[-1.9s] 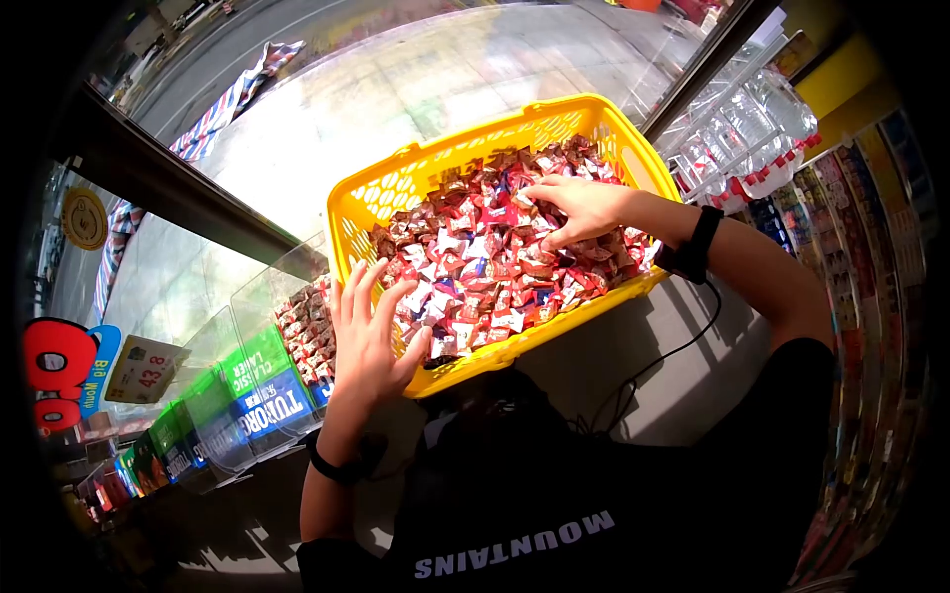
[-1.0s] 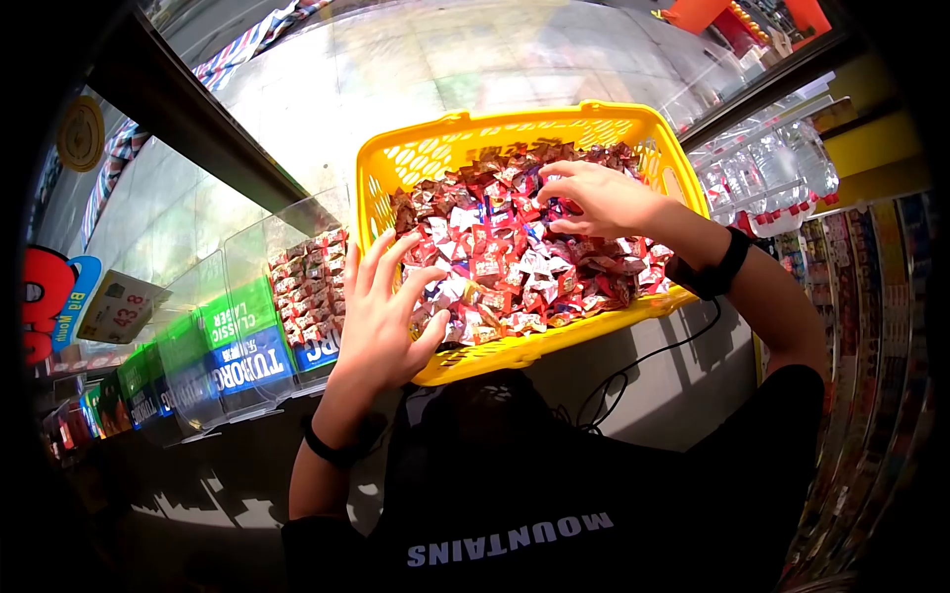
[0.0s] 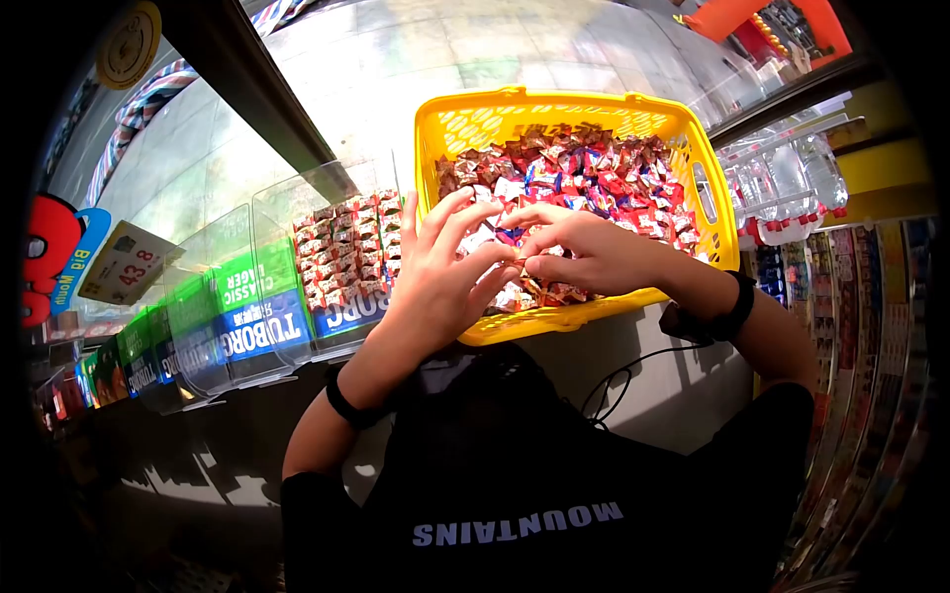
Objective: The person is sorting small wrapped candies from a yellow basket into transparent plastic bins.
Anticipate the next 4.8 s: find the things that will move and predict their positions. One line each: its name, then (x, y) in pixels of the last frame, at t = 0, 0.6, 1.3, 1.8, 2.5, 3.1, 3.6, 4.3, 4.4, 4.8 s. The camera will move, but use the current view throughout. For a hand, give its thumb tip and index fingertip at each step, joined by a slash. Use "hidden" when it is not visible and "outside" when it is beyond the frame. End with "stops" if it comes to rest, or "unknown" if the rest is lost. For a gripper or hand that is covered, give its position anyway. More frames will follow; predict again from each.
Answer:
red-brown and white wrapped candy: (520, 261) (464, 317) (314, 351) (300, 331) hidden hidden hidden hidden hidden hidden
red-brown and white wrapped candy: hidden hidden hidden hidden hidden hidden hidden (527, 215) (537, 217) (464, 277)
left hand: (507, 271)/(503, 261) (444, 319)/(452, 301) (310, 358)/(306, 352) (279, 358)/(264, 332) (357, 332)/(352, 299) (506, 251)/(518, 212) (526, 209)/(514, 181) (518, 226)/(514, 205) (531, 226)/(525, 210) (559, 290)/(570, 274)
right hand: (528, 277)/(521, 273) (481, 334)/(485, 321) (332, 359)/(323, 345) (305, 332)/(293, 313) (460, 333)/(447, 307) (619, 266)/(626, 249) (613, 271)/(621, 250) (615, 271)/(626, 251) (616, 271)/(625, 251) (588, 298)/(589, 278)

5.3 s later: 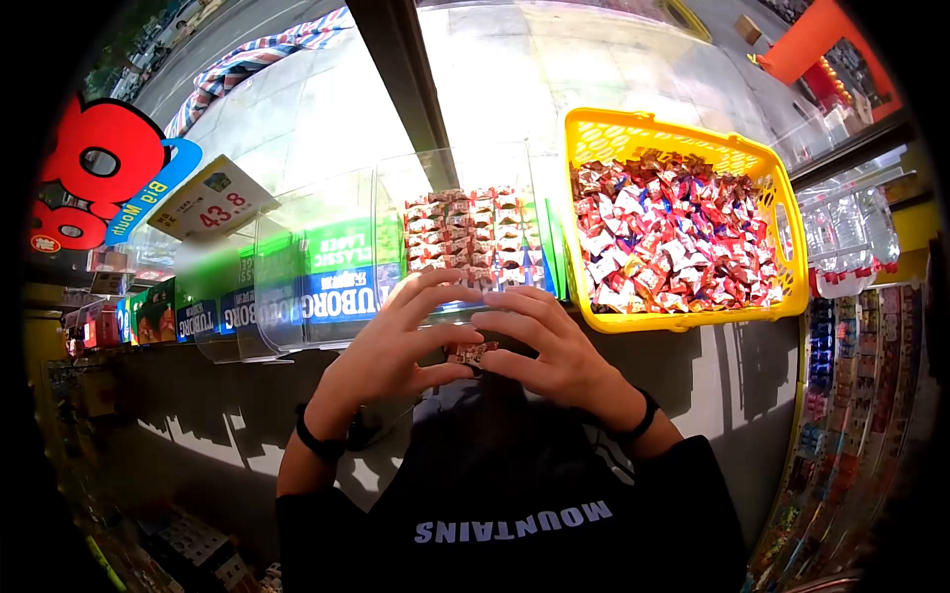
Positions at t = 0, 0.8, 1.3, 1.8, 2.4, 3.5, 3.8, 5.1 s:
red-brown and white wrapped candy: (471, 353) (417, 315) (448, 296) hidden hidden hidden hidden hidden
left hand: (465, 374)/(475, 339) (409, 321)/(404, 304) (411, 293)/(415, 260) (411, 291)/(416, 265) (411, 291)/(419, 264) (409, 282)/(418, 263) (400, 285)/(415, 261) (661, 309)/(671, 283)
right hand: (493, 367)/(485, 354) (433, 324)/(425, 301) (461, 300)/(456, 281) (432, 302)/(434, 287) (443, 294)/(442, 281) (454, 293)/(450, 276) (445, 298)/(444, 282) (745, 277)/(754, 267)

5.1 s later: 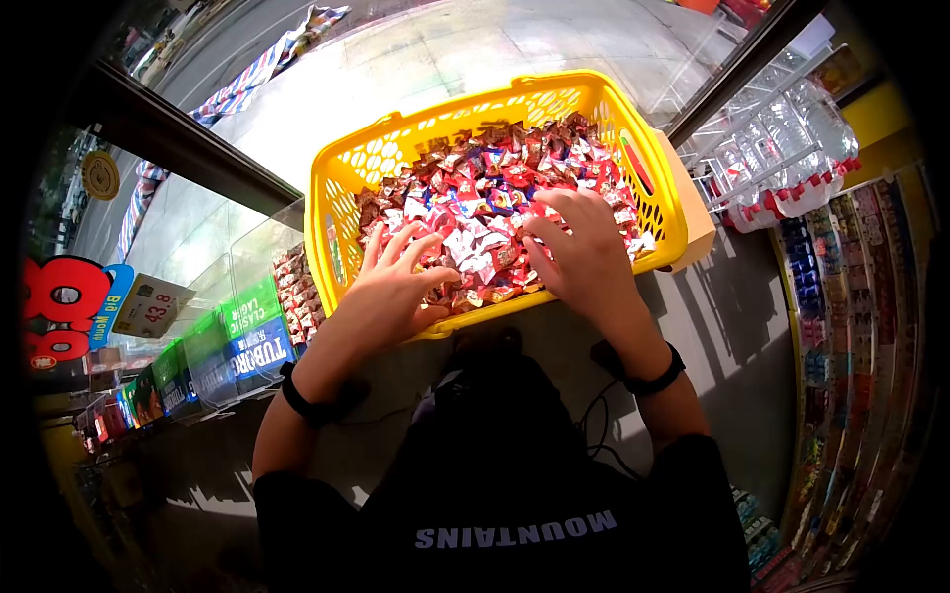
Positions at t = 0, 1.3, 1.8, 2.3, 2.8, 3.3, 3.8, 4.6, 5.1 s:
red-brown and white wrapped candy: hidden (420, 295) (284, 359) (285, 370) hidden hidden hidden hidden hidden
left hand: (441, 313)/(450, 282) (422, 309)/(409, 292) (292, 364)/(281, 353) (288, 379)/(288, 361) (309, 335)/(301, 322) (293, 333)/(285, 315) (304, 351)/(299, 334) (322, 326)/(312, 318) (321, 325)/(315, 317)
right hand: (530, 247)/(534, 232) (438, 294)/(430, 280) (294, 370)/(278, 353) (294, 382)/(285, 372) (312, 355)/(302, 345) (306, 369)/(296, 361) (302, 394)/(287, 383) (416, 223)/(406, 209) (440, 315)/(434, 301)

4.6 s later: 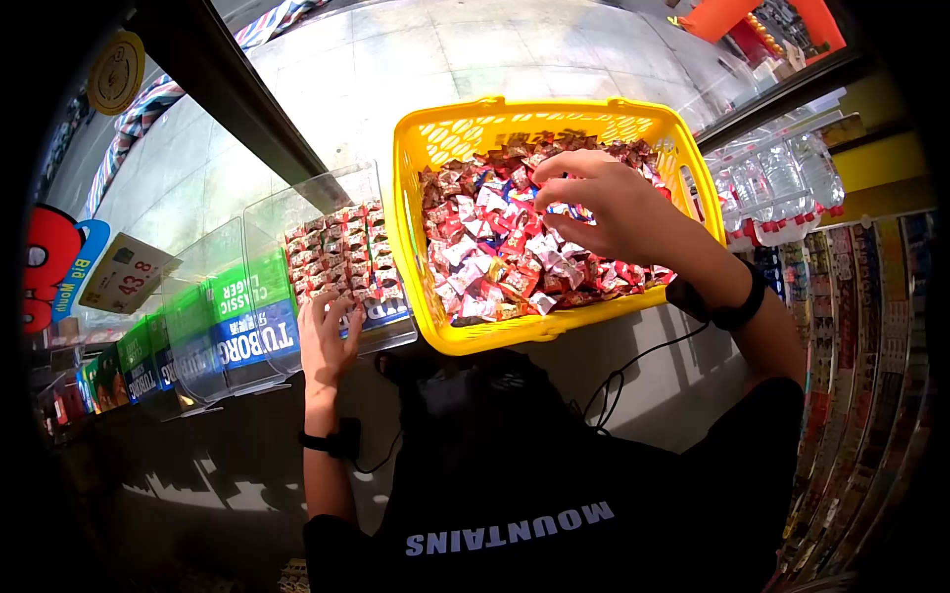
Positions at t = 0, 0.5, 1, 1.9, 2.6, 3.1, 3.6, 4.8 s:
red-brown and white wrapped candy: hidden (503, 296) (500, 264) (358, 394) (351, 364) hidden hidden hidden
left hand: (357, 315)/(347, 305) (355, 314)/(349, 304) (355, 315)/(348, 307) (354, 397)/(343, 388) (342, 359)/(334, 348) (328, 318)/(326, 306) (345, 326)/(342, 298) (324, 312)/(326, 280)
right hand: (551, 223)/(547, 208) (525, 315)/(512, 300) (518, 260)/(518, 252) (372, 398)/(372, 389) (366, 372)/(358, 355) (371, 320)/(373, 314) (371, 304)/(371, 300) (361, 303)/(357, 295)

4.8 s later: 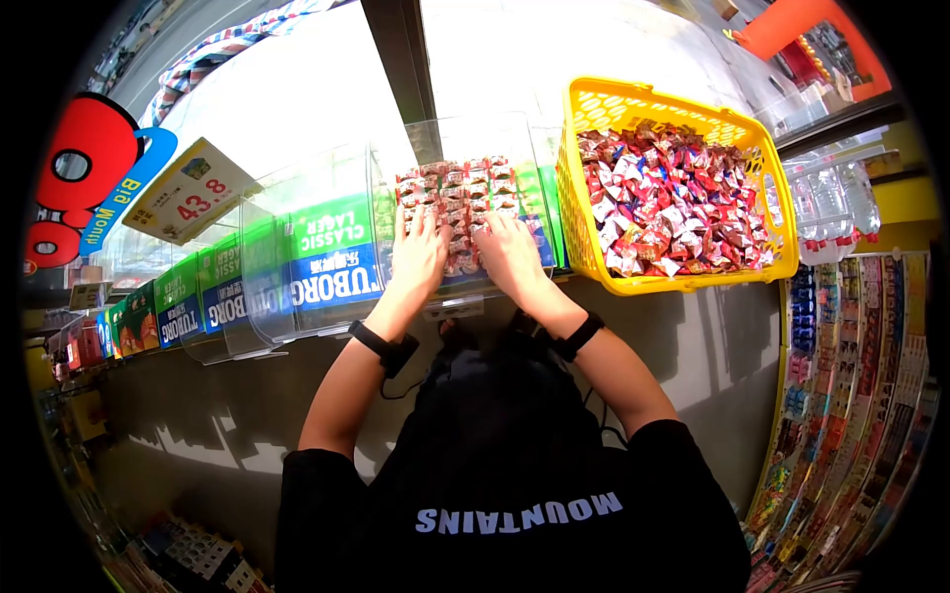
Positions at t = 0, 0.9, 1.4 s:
left hand: (431, 258)/(441, 223) (562, 251)/(582, 222) (753, 223)/(761, 211)
right hand: (486, 249)/(482, 241) (661, 319)/(676, 294) (779, 237)/(785, 228)

